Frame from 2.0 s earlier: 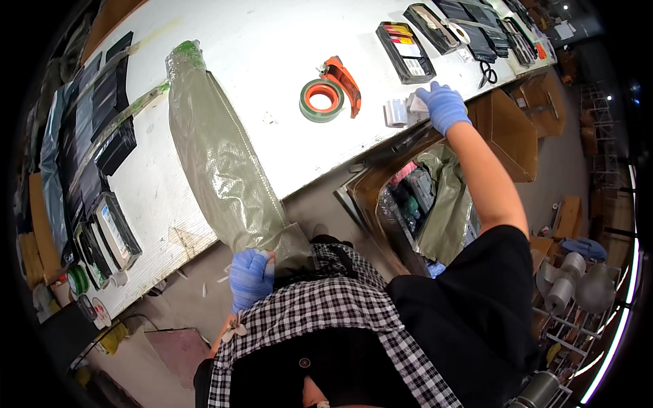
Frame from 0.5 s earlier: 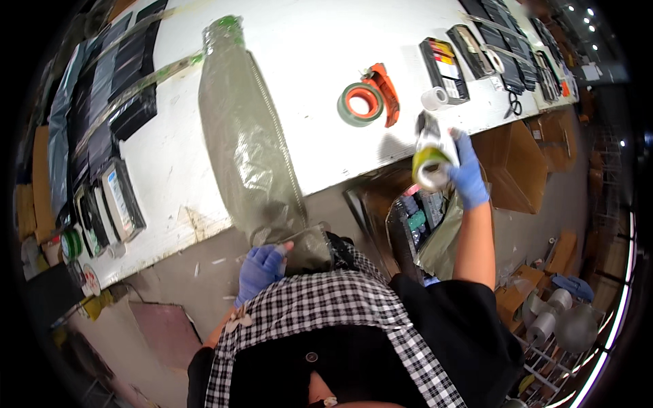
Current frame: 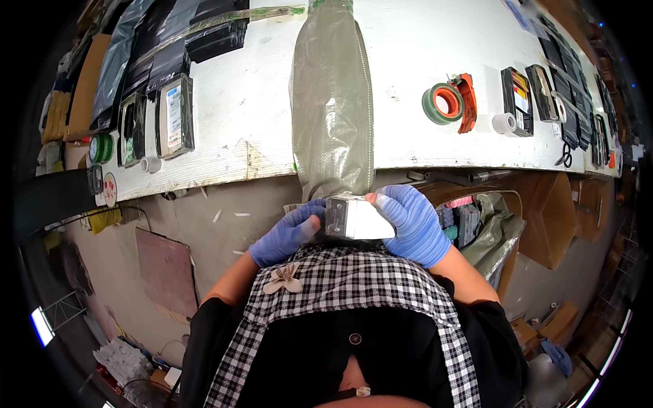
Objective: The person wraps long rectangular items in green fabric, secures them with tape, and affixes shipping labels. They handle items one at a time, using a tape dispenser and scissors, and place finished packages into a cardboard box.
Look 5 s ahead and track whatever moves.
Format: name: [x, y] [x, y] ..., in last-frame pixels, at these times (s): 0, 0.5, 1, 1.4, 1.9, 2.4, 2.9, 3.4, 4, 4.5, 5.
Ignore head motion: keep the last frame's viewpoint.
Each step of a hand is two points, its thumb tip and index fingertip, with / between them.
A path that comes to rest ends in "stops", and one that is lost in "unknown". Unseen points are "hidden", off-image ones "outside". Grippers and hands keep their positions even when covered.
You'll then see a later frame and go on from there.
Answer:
long green wrapped package: [333, 107] [333, 107] [333, 107] [333, 107] [345, 111] [350, 97] [351, 102] [349, 96] [347, 102] stops
white tape dispenser with yellowish tape: [359, 218] [411, 201] [373, 197] [362, 193] [388, 184] [324, 254] [327, 211] [328, 216] [330, 223] [445, 199] [474, 165]
left hand: [316, 213]/[334, 213] [257, 212]/[264, 217] [329, 193]/[332, 194] [302, 216]/[294, 211] [334, 209]/[381, 192] [362, 192]/[399, 180] [346, 183]/[397, 171] [348, 183]/[389, 172] [348, 181]/[390, 166] [344, 182]/[387, 174] [372, 238]/[376, 227]
right hand: [382, 222]/[370, 197] [433, 208]/[424, 186] [366, 199]/[367, 185] [353, 191]/[357, 179] [390, 185]/[383, 166] [309, 253]/[344, 223] [322, 202]/[321, 195] [378, 203]/[369, 189] [352, 223]/[335, 205] [421, 183]/[453, 189] [456, 170]/[454, 165]

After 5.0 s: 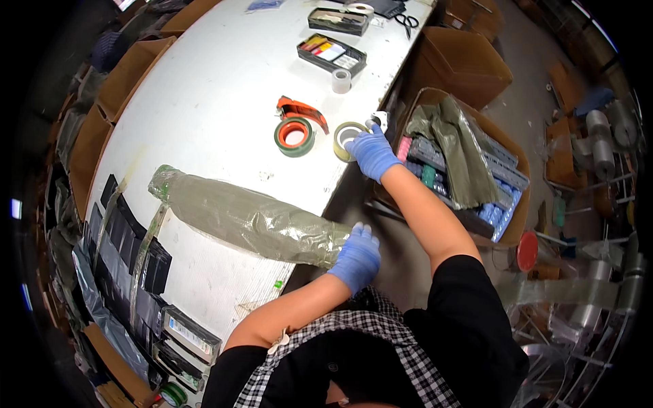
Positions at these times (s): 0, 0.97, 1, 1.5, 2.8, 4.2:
long green wrapped package: [250, 221] [194, 213] stops
white tape dispenser with yellowish tape: [357, 137] [350, 101] stops
white and blue shipping label: [189, 336] [189, 336] [189, 336] [184, 324] [200, 255] [158, 162]
left hand: [372, 262]/[366, 252] [242, 301]/[234, 291] [237, 305]/[227, 296] [203, 324]/[203, 324] [217, 296]/[219, 292] [277, 396]/[276, 396]
right hand: [359, 152]/[354, 151] [297, 248]/[301, 238] [302, 249]/[306, 232] [297, 268]/[292, 254] [213, 268]/[210, 254] [183, 165]/[184, 161]

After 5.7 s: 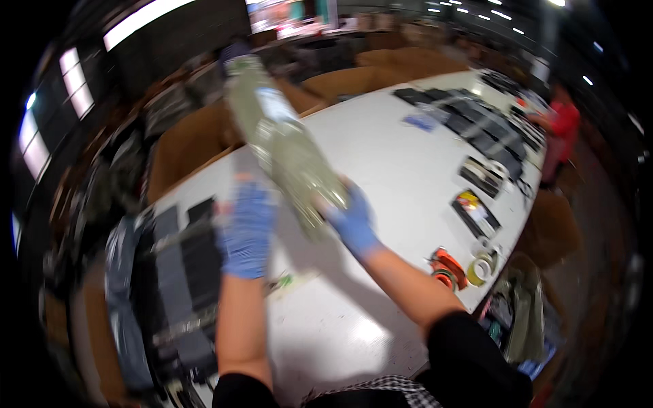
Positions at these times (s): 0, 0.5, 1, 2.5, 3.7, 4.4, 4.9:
cart with large cardboard box of goods: [518, 321] [518, 321] [518, 321] [518, 321] [518, 321] [535, 293] [510, 332]
left hand: [223, 208]/[250, 183] [324, 368]/[330, 360] [375, 400]/[387, 378] outside [444, 329]/[434, 324] [480, 286]/[473, 287] [452, 268]/[445, 254]
right hand: [328, 202]/[354, 182] [377, 335]/[376, 330] outside outside [479, 386]/[499, 375] [478, 392]/[480, 386] [484, 400]/[484, 398]

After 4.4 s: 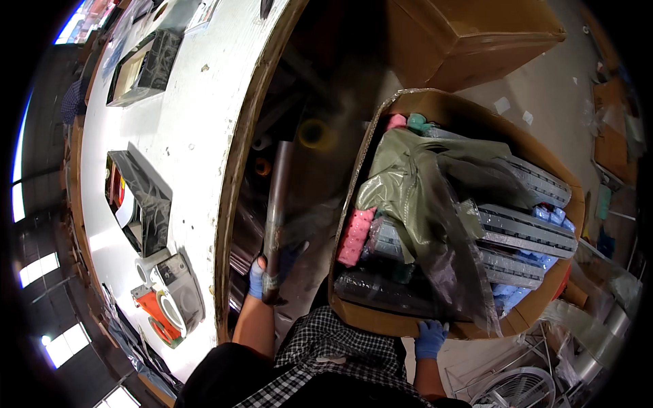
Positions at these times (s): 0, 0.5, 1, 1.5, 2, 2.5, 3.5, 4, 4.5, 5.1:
black-handled scissors: hidden hidden hidden hidden [289, 182] [310, 172] outside outside stops
cart with large cardboard box of goods: [454, 219] [464, 227] [473, 235] [473, 235] [473, 235] [473, 235] [473, 235] [473, 235] [487, 225] [481, 232]
left hand: [260, 263]/[287, 229] [300, 155]/[280, 140] [289, 135]/[274, 114] [276, 146]/[269, 132] [295, 186]/[284, 182] [301, 190]/[295, 180] outside outside [349, 258]/[361, 213] [345, 259]/[335, 254]
right hand: [418, 332]/[420, 324] [438, 335]/[438, 330] [446, 341]/[447, 337] [441, 344]/[443, 339] [442, 336]/[445, 333] [424, 334]/[431, 320] unknown

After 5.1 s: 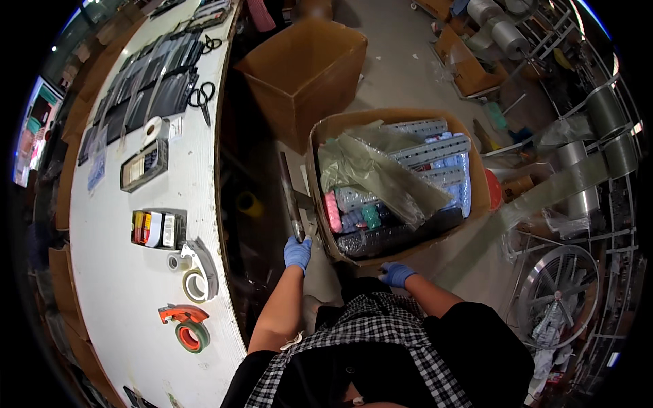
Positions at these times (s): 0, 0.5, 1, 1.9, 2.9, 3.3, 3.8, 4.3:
cart with large cardboard box of goods: [396, 186] [385, 184] [365, 189] [316, 188] [357, 188] [366, 183] [364, 185] [368, 193]
long grey plastic-wrapped bundle: [428, 152] [428, 152] [428, 152] [428, 152] [428, 152] [428, 152] [398, 165] [391, 170]
left hand: [308, 237]/[301, 241] [302, 255]/[294, 259] [273, 257]/[264, 261] outside/[260, 405] [296, 356]/[285, 345] [264, 248]/[235, 232] [252, 246]/[239, 250] [260, 282]/[244, 288]
right hand: [378, 278]/[381, 269] [405, 229]/[419, 203] [394, 211]/[402, 183] [276, 233]/[278, 239] [356, 264]/[360, 264] [404, 183]/[405, 162] [389, 176]/[380, 157] [385, 181]/[373, 164]

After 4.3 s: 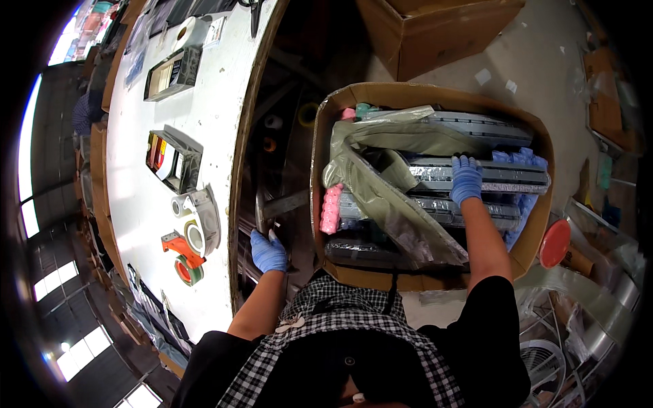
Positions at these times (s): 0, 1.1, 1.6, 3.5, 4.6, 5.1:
white tape dispenser with yellowish tape: [201, 224] [201, 224] [201, 224] [201, 224] [220, 291] [259, 345]
cart with large cardboard box of goods: [431, 189] [386, 179] [360, 233] stops
long grey plastic-wrapped bundle: [471, 175] [435, 172] [436, 170] [179, 329] [208, 314] [207, 319]
left hand: [269, 231]/[252, 230] [294, 246]/[279, 231] [264, 192]/[279, 199] [143, 322]/[176, 306] [258, 340]/[237, 339] [262, 377]/[256, 363]
right hand: [457, 185]/[456, 157] [427, 193]/[425, 154] [428, 192]/[426, 154] [149, 323]/[114, 322] [237, 300]/[219, 289] [248, 335]/[244, 322]

